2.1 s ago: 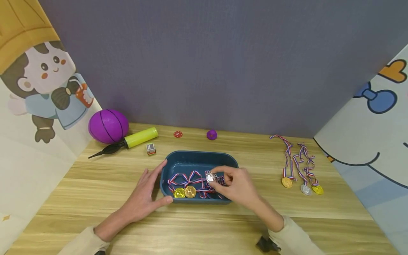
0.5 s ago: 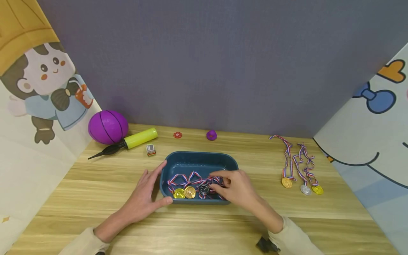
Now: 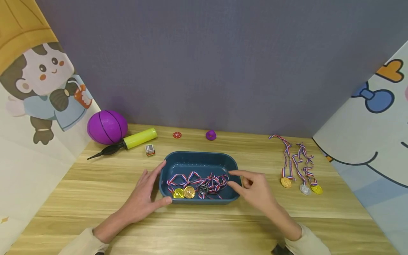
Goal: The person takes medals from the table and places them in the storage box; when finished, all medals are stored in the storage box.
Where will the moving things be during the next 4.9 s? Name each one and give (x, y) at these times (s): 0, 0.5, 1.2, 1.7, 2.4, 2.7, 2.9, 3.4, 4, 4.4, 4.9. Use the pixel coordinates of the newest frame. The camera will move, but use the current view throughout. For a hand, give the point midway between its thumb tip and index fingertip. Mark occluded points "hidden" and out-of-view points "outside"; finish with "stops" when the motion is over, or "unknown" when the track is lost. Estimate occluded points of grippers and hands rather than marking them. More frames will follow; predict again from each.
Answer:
bronze medal with striped ribbon: (286, 183) (286, 183) (286, 183) (286, 183) (286, 182) (286, 183) (286, 183) (285, 186) (282, 183) (281, 180) (275, 173)
right hand: (231, 180) (250, 180) (272, 182) (283, 182) (288, 184) (286, 185) (287, 186) (287, 188) (282, 186) (281, 182) (275, 176)

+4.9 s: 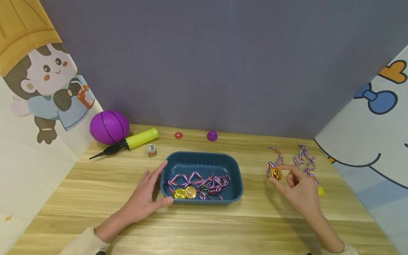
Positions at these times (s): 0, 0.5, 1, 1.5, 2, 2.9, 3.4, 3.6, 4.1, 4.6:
bronze medal with striped ribbon: (276, 174) (278, 170) (278, 168) (277, 166) (278, 162) (274, 159) (266, 164) (265, 163) (263, 157) (264, 144)
right hand: (276, 177) (279, 173) (279, 171) (278, 168) (279, 164) (275, 160) (267, 165) (265, 165) (262, 159) (263, 145)

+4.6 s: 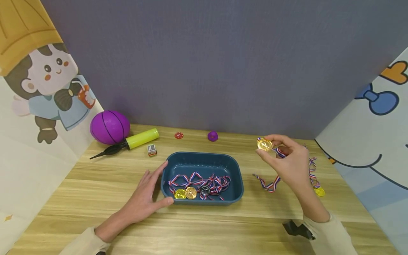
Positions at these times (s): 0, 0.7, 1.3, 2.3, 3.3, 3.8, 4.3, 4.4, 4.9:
bronze medal with striped ribbon: (265, 145) (253, 134) (243, 122) (214, 133) (217, 165) (221, 175) (220, 178) (219, 180) (218, 186)
right hand: (263, 145) (251, 134) (241, 122) (212, 133) (215, 167) (218, 177) (219, 181) (219, 181) (224, 179)

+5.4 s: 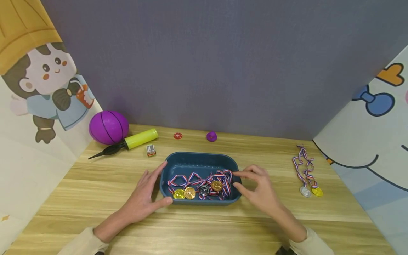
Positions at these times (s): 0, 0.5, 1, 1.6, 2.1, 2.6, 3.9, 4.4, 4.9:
silver medal with striped ribbon: (305, 191) (305, 191) (305, 191) (305, 191) (305, 191) (304, 190) (275, 192) (270, 192) (270, 189)
right hand: (236, 181) (248, 186) (264, 189) (285, 188) (304, 187) (308, 191) (274, 193) (270, 194) (271, 191)

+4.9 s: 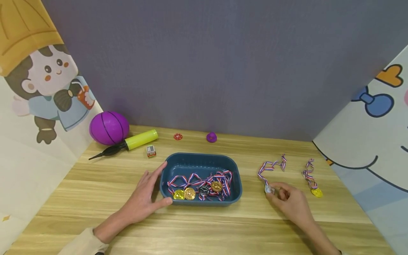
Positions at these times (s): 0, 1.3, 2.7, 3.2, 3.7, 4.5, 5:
silver medal with striped ribbon: (270, 190) (284, 168) (289, 139) (289, 132) (275, 127) (231, 157) (228, 175)
right hand: (270, 192) (287, 170) (294, 139) (293, 131) (279, 125) (232, 160) (228, 177)

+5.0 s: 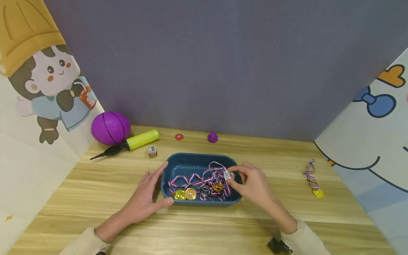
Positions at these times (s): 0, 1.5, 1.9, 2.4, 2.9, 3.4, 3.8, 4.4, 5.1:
right hand: (229, 177) (242, 177) (258, 178) (276, 182) (290, 184) (312, 185) (322, 188) (323, 193) (320, 194)

